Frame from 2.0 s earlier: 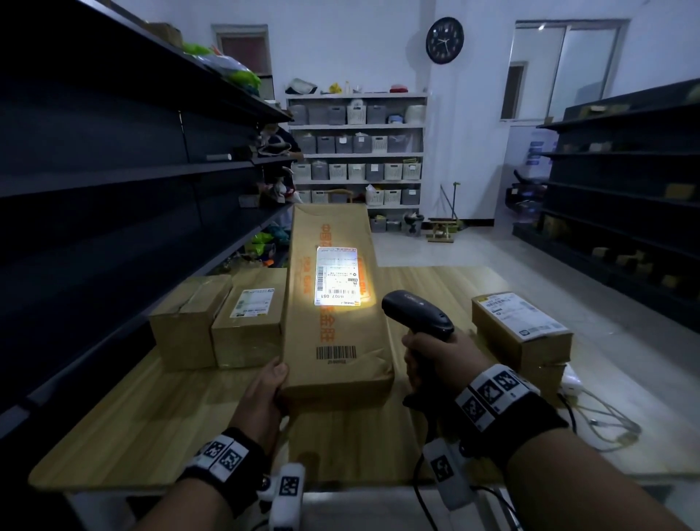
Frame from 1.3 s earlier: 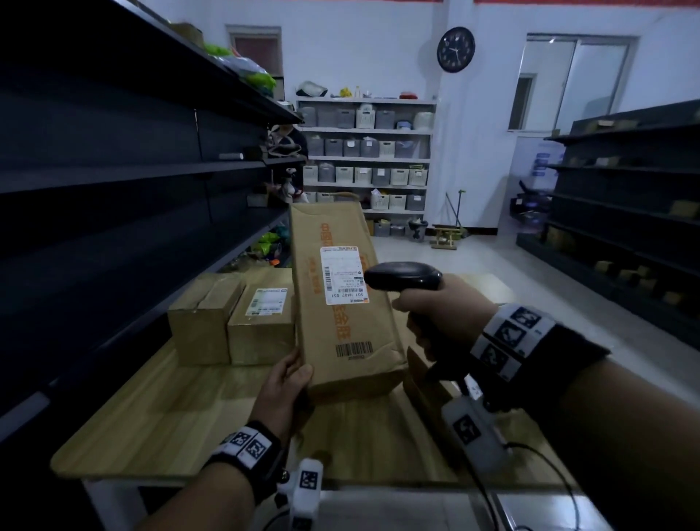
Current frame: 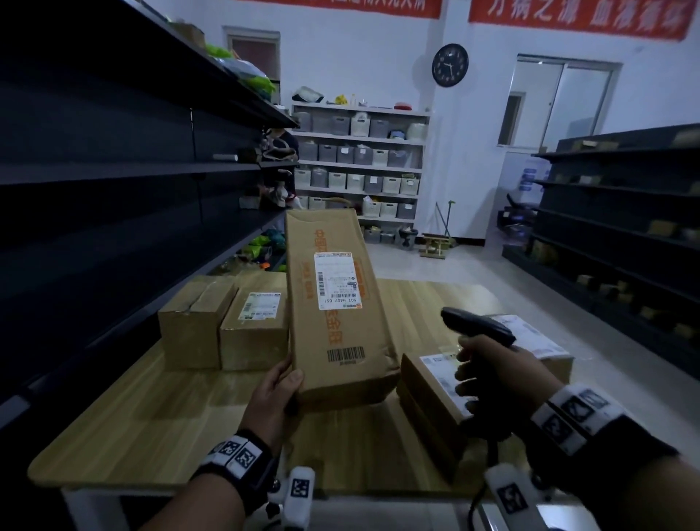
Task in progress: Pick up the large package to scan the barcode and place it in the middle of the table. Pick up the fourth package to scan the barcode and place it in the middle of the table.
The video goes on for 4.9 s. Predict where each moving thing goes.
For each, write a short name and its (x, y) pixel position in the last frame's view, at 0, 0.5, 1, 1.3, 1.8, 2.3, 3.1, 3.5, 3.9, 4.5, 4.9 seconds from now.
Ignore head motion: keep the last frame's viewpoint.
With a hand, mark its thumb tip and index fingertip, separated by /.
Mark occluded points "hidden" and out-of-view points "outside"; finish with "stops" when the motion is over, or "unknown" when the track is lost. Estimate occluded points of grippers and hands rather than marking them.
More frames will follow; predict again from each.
long cardboard box with orange print: (340, 307) (349, 309) (355, 309) (358, 319) (382, 336) (362, 326) stops
medium cardboard box with green-edged label: (257, 322) (257, 322) (257, 322) (257, 322) (257, 322) (257, 322) (262, 321) (266, 324) (273, 356) (260, 365) (257, 361)
black corded barcode scanner: (481, 339) (493, 349) (467, 331) (470, 334) (474, 334) (469, 323) (386, 329) (377, 325) (357, 346) (325, 364) (331, 371)
left hand: (304, 370)/(298, 358) (294, 366)/(299, 357) (295, 358)/(313, 361) (309, 351)/(318, 356) (333, 329)/(334, 354) (303, 331)/(298, 350) (267, 360)/(265, 321) (260, 359)/(270, 328) (295, 382)/(287, 354) (245, 372)/(233, 367) (246, 381)/(220, 353)
right hand: (455, 342)/(456, 360) (469, 335)/(465, 354) (448, 320)/(445, 335) (452, 321)/(449, 339) (457, 313)/(450, 339) (448, 309)/(443, 328) (363, 321)/(367, 337) (354, 320)/(356, 335) (335, 343)/(338, 353) (302, 365)/(302, 362) (305, 369)/(311, 363)

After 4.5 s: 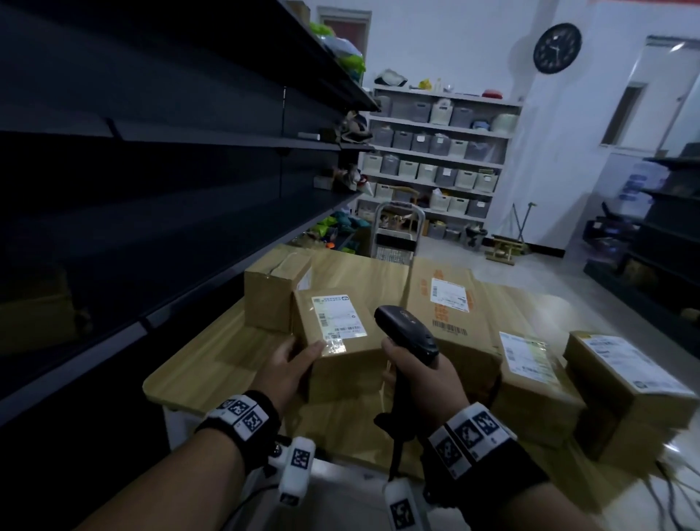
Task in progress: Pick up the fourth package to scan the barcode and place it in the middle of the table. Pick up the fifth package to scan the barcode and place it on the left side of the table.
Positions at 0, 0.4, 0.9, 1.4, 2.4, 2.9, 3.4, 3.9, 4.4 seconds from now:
medium cardboard box with green-edged label: (339, 337) (340, 332) (336, 319) (340, 319) (373, 268) (476, 289) stops
black corded barcode scanner: (407, 348) (413, 357) (414, 363) (428, 364) (484, 314) (546, 303) (520, 325) (419, 354) (399, 359)
left hand: (327, 341)/(310, 334) (328, 349)/(304, 319) (332, 365)/(291, 322) (331, 363)/(296, 325) (336, 277)/(342, 280) (440, 255)/(432, 287) (371, 281)/(347, 294) (291, 312)/(278, 270) (294, 301)/(255, 271)
right hand: (384, 345)/(384, 342) (387, 349)/(392, 345) (389, 369)/(394, 383) (404, 375)/(405, 375) (453, 310)/(459, 304) (517, 291)/(524, 288) (488, 324)/(487, 346) (392, 357)/(394, 363) (373, 362)/(375, 365)

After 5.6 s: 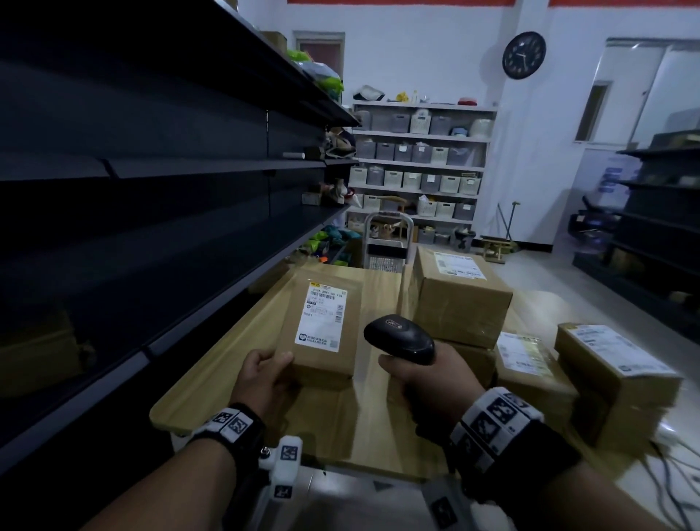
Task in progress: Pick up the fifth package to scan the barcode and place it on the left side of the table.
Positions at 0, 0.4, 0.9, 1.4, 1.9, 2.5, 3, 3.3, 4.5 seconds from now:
small taped cardboard box with white label: (320, 326) (324, 328) (324, 328) (319, 323) (318, 321) (318, 321) (321, 323) (328, 328) (370, 347)
black corded barcode scanner: (402, 346) (405, 342) (407, 342) (416, 340) (415, 345) (413, 342) (420, 351) (413, 356) (475, 379)
left hand: (292, 352)/(283, 353) (293, 353)/(286, 356) (291, 353)/(285, 359) (291, 354)/(280, 351) (297, 356)/(278, 349) (295, 353)/(278, 349) (297, 353)/(282, 350) (306, 340)/(289, 346) (360, 346)/(347, 341)
right hand: (380, 359)/(388, 365) (390, 364)/(396, 364) (387, 360)/(393, 365) (390, 355)/(403, 365) (387, 359)/(397, 371) (384, 357)/(399, 370) (387, 360)/(393, 371) (380, 356)/(386, 352) (438, 375)/(438, 380)

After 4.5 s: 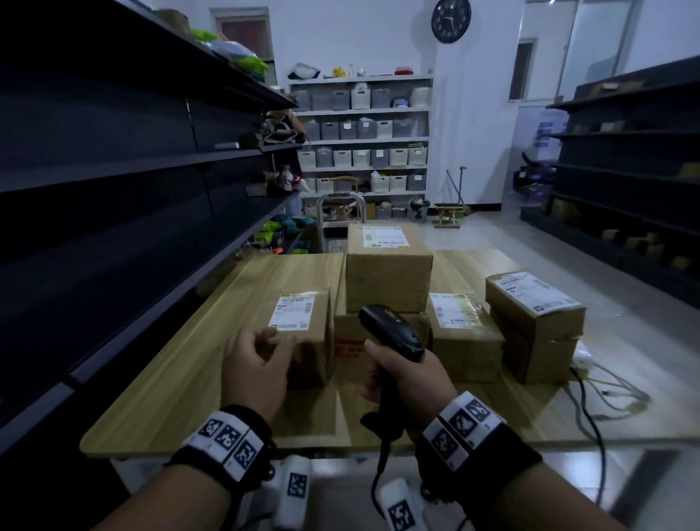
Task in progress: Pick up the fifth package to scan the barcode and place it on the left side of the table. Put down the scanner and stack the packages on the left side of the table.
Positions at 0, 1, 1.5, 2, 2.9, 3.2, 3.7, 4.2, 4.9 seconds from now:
black corded barcode scanner: (392, 345) outside (665, 352) (647, 362) (648, 369) (641, 367) stops
left hand: (289, 332)/(277, 330) (655, 409)/(636, 400) (663, 408)/(658, 396) (648, 405)/(644, 396) (656, 403)/(644, 392) (639, 385)/(630, 386) (634, 381)/(629, 386) (576, 341)/(565, 352) (356, 301)/(321, 277)
right hand: (366, 347)/(368, 351) (657, 317)/(651, 337) (632, 346)/(649, 364) (623, 349)/(644, 378) (660, 354)/(661, 366) (667, 356)/(665, 368) outside (651, 282)/(644, 304) (428, 286)/(440, 277)

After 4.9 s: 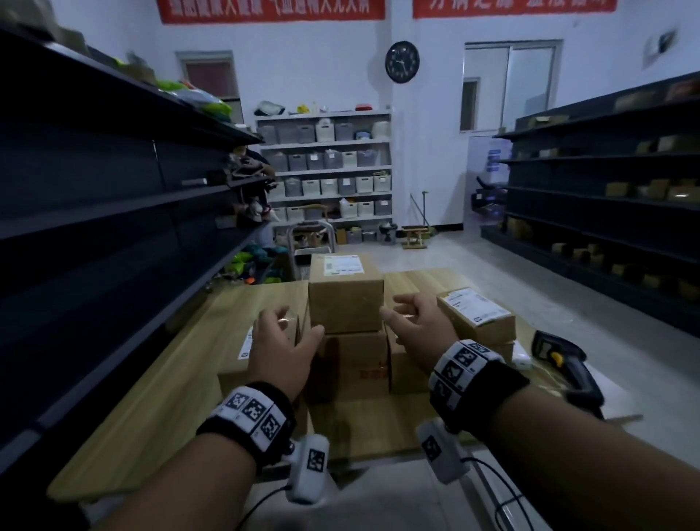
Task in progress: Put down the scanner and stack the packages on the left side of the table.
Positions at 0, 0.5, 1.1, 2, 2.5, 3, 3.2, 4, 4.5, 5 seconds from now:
long cardboard box with orange print: (350, 361) (350, 361) (350, 361) (350, 361) (350, 361) (350, 361) (350, 361) (350, 361) (350, 361) (341, 322)
medium cardboard box with green-edged label: (346, 292) (339, 291) (202, 297) (161, 370) (165, 360) (159, 350) (158, 348) (151, 348) stops
small taped cardboard box with white label: (243, 356) (243, 356) (243, 356) (243, 356) (251, 342) (230, 338) (223, 337) (213, 338) stops
left hand: (317, 324)/(286, 304) (321, 316)/(315, 293) (174, 318)/(169, 307) (126, 368)/(126, 390) (195, 365)/(185, 345) (177, 357)/(183, 343) (178, 357)/(183, 343) (178, 337)/(170, 322) (294, 322)/(284, 319) (302, 324)/(308, 340)
right hand: (378, 306)/(390, 298) (363, 288)/(360, 290) (225, 307)/(225, 304) (187, 329)/(186, 359) (215, 356)/(230, 351) (199, 362)/(213, 357) (188, 363)/(206, 355) (213, 320)/(222, 311) (349, 286)/(345, 292) (368, 312)/(379, 307)

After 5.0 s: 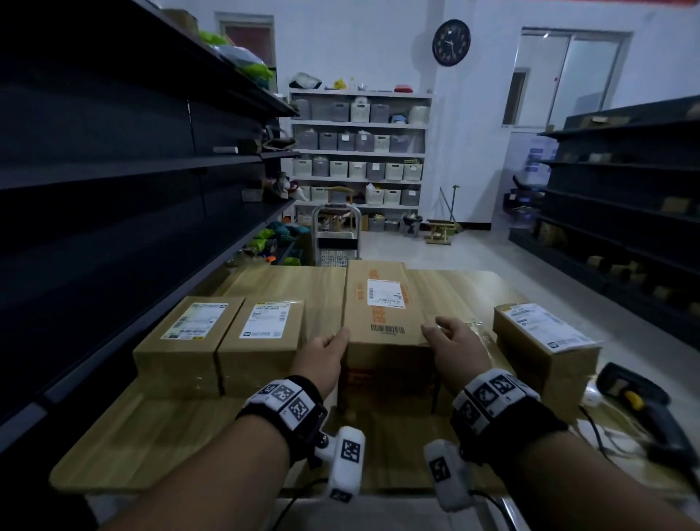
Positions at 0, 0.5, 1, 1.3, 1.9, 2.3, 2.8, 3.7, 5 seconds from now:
long cardboard box with orange print: (386, 326) (369, 290) (321, 307) (300, 314) (312, 400) (297, 438) (255, 433) (273, 434) (273, 434)
small cardboard box with yellow-taped label: (476, 363) (476, 363) (476, 363) (476, 363) (476, 363) (476, 363) (476, 363) (476, 363) (474, 345)
left hand: (346, 325)/(351, 345) (331, 301)/(337, 325) (254, 317)/(262, 314) (169, 308)/(220, 311) (134, 339)/(175, 366) (132, 376)/(154, 413) (123, 375)/(132, 374) (237, 320)/(223, 301) (444, 335)/(443, 343)
right hand: (423, 321)/(433, 316) (430, 297)/(422, 287) (392, 314)/(388, 305) (429, 289)/(427, 276) (450, 307)/(454, 304) (434, 343)/(449, 340) (382, 412)/(410, 380) (409, 388)/(420, 376) (551, 346)/(511, 363)

